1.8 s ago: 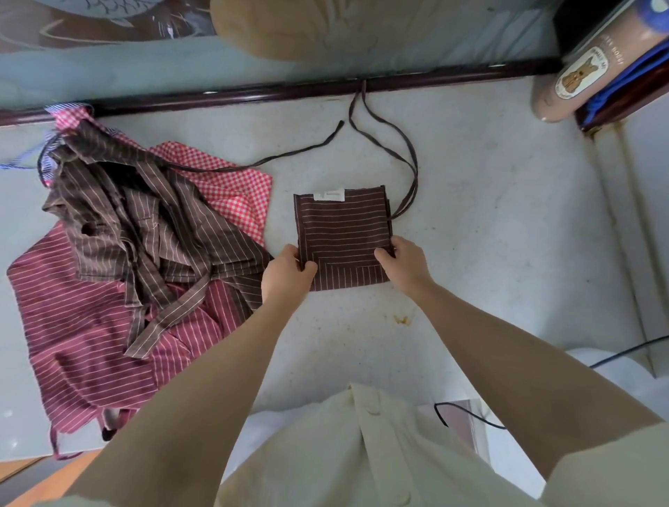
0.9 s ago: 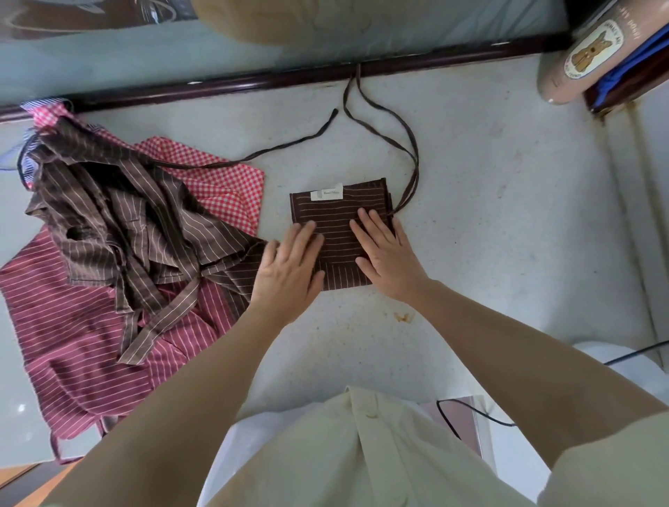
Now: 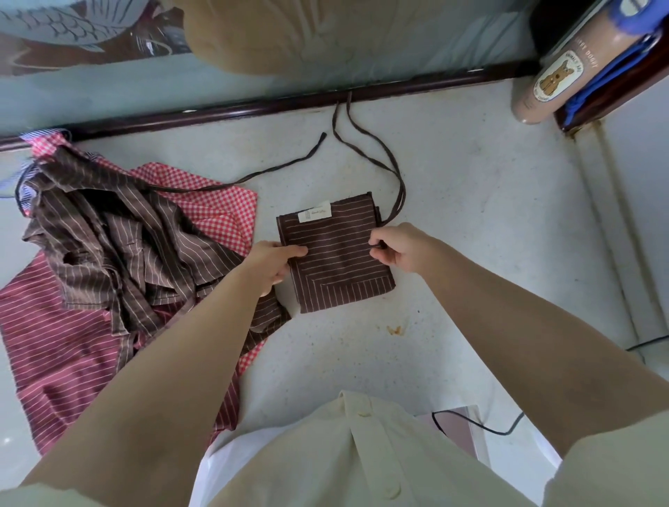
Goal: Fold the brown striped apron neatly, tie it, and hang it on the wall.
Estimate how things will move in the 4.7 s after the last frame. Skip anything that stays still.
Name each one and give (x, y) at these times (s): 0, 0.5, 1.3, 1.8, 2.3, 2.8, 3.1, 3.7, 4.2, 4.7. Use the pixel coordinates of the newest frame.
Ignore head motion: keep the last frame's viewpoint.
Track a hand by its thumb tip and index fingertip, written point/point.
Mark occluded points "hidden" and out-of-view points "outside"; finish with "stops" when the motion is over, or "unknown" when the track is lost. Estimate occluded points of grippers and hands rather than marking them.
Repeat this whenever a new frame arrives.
folded brown striped apron with white label: (334, 253) (334, 211) (339, 258) (344, 258) (338, 265) (296, 313) (240, 377) outside outside outside
left hand: (305, 254)/(297, 255) (291, 228)/(286, 219) (314, 260)/(300, 260) (341, 257)/(340, 221) (342, 258)/(335, 251) (297, 290)/(299, 275) (244, 355)/(249, 340) (195, 502)/(202, 485) outside outside
right hand: (369, 245)/(370, 241) (356, 218)/(359, 202) (367, 263)/(366, 262) (368, 259)/(379, 276) (356, 242)/(362, 246) (335, 246)/(341, 240) (288, 321)/(287, 315) (248, 457)/(243, 471) (241, 503)/(262, 506) outside

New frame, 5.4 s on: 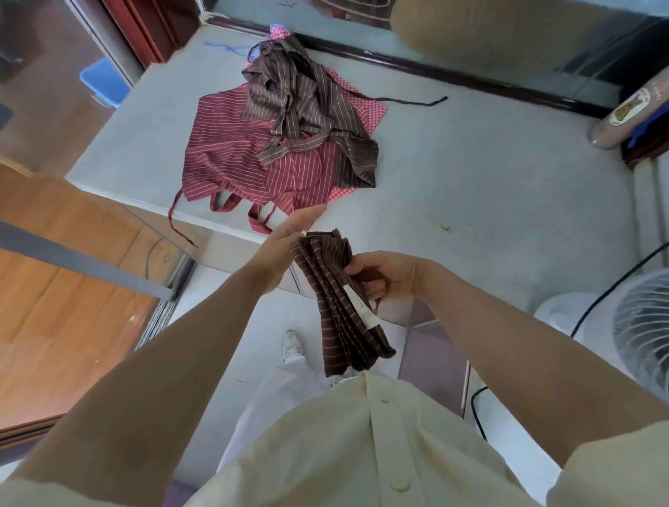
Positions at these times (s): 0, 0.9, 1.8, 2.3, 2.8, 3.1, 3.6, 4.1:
folded brown striped apron with white label: (339, 301) (350, 253) (333, 290) (321, 203) (325, 215) (334, 197) (368, 169) (370, 195)
left hand: (315, 234)/(330, 213) (340, 259)/(337, 259) (309, 270)/(309, 269) (304, 209)/(307, 217) (310, 205)/(308, 199) (321, 200)/(316, 194) (361, 167)/(362, 157) (360, 187)/(367, 178)
right hand: (344, 273)/(343, 282) (346, 232)/(355, 238) (345, 248)/(342, 253) (333, 202)/(331, 220) (332, 216)/(331, 220) (342, 201)/(338, 205) (379, 188)/(371, 184) (396, 169)/(387, 176)

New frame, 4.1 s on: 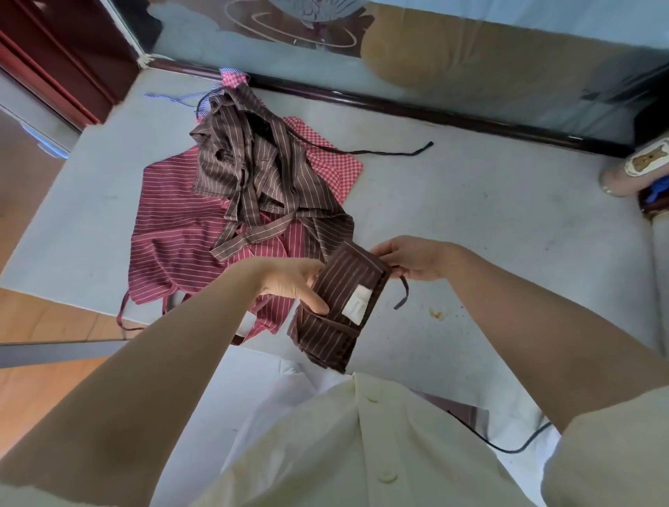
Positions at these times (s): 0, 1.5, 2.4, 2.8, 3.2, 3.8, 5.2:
folded brown striped apron with white label: (341, 305) (333, 278) (335, 273) (337, 260) (335, 262) (341, 265) (338, 273)
left hand: (326, 313)/(337, 283) (309, 275)/(316, 283) (325, 253)/(321, 259) (325, 247)/(323, 250) (320, 257)/(323, 261) (333, 263)/(337, 251) (320, 266)/(315, 259)
right hand: (372, 265)/(362, 271) (365, 272)/(370, 275) (334, 241)/(337, 230) (335, 252)/(335, 258) (335, 282)/(339, 282) (343, 247)/(348, 250) (351, 256)/(357, 248)

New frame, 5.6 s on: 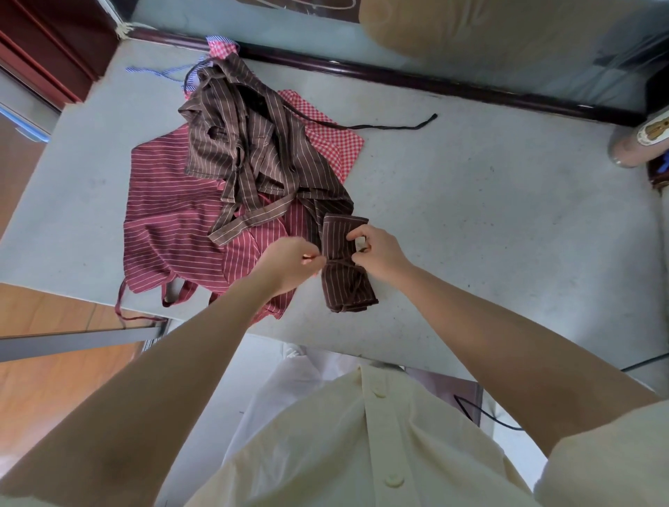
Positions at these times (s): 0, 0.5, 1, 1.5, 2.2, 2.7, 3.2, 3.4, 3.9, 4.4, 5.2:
folded brown striped apron with white label: (345, 263) (346, 268) (347, 270) (350, 263) (348, 262) (347, 262) (346, 264) (350, 260) (360, 227) (373, 231) (414, 217)
left hand: (323, 254)/(314, 270) (342, 270)/(344, 248) (339, 252)/(341, 267) (336, 245)/(339, 250) (326, 256)/(331, 251) (330, 261)/(335, 264) (315, 261)/(311, 271) (320, 263)/(322, 269) (352, 202)/(351, 222) (356, 215)/(363, 231) (418, 206)/(417, 209)
right hand: (357, 254)/(348, 236) (354, 258)/(366, 268) (350, 253)/(338, 253) (344, 259)/(345, 260) (341, 257)/(342, 263) (341, 264)/(340, 265) (357, 266)/(361, 271) (359, 254)/(372, 251) (363, 219)/(372, 223) (377, 211)/(377, 209) (451, 167)/(439, 181)

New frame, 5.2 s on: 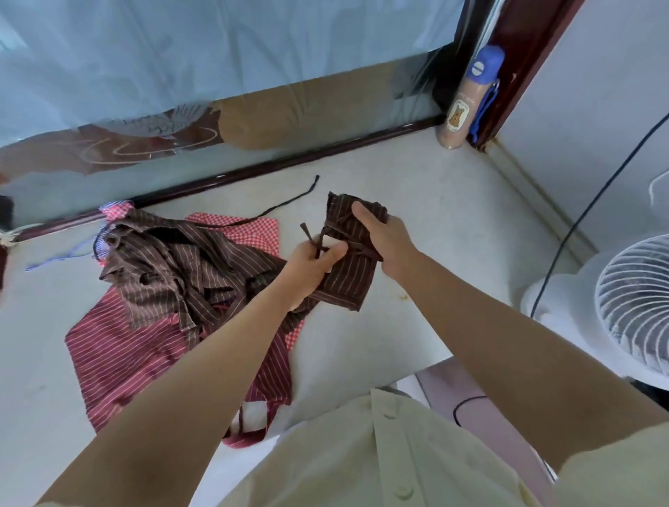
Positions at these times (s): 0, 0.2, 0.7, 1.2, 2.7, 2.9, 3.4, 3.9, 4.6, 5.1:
folded brown striped apron with white label: (348, 251) (362, 233) (502, 41) outside hidden hidden hidden hidden hidden hidden
left hand: (346, 242)/(347, 244) (355, 219)/(360, 225) (473, 80)/(469, 83) outside unknown
right hand: (351, 205)/(349, 218) (359, 187)/(361, 192) outside/(489, 31) outside unknown

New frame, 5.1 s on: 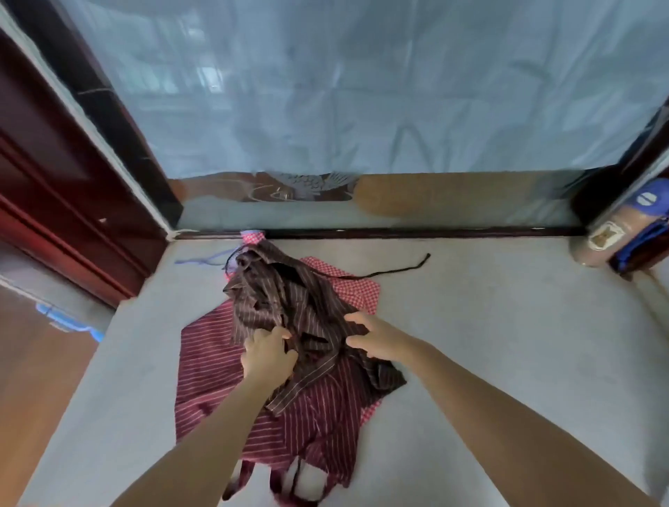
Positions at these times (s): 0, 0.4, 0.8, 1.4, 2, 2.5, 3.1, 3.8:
crumpled brown striped apron: (298, 314) (289, 310) (291, 306) (281, 363) outside outside outside outside
left hand: (291, 349)/(287, 331) (287, 356)/(273, 348) (264, 357)/(273, 365) (237, 433)/(239, 429) outside outside outside outside
right hand: (346, 338)/(346, 315) (324, 321)/(341, 301) (329, 302)/(329, 302) (285, 410)/(268, 408) outside outside outside outside

